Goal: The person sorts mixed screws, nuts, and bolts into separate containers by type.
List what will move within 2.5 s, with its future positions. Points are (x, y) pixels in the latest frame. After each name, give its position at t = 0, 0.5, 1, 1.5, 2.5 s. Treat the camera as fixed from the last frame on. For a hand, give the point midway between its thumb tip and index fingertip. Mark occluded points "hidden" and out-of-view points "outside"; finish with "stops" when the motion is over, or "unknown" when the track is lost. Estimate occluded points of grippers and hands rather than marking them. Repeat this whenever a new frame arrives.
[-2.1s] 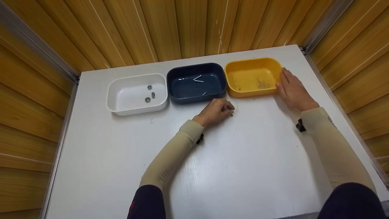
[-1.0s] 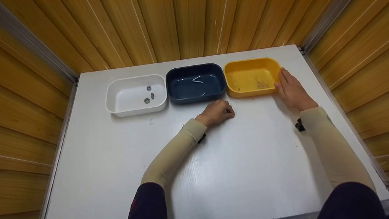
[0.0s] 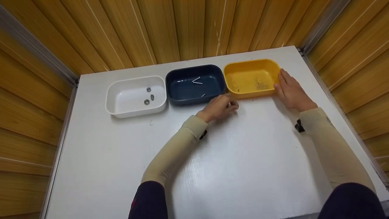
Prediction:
small dark screw: hidden (244, 100) (247, 94) (246, 89) hidden
left hand: (241, 109) (247, 102) (250, 96) (250, 91) (249, 76)

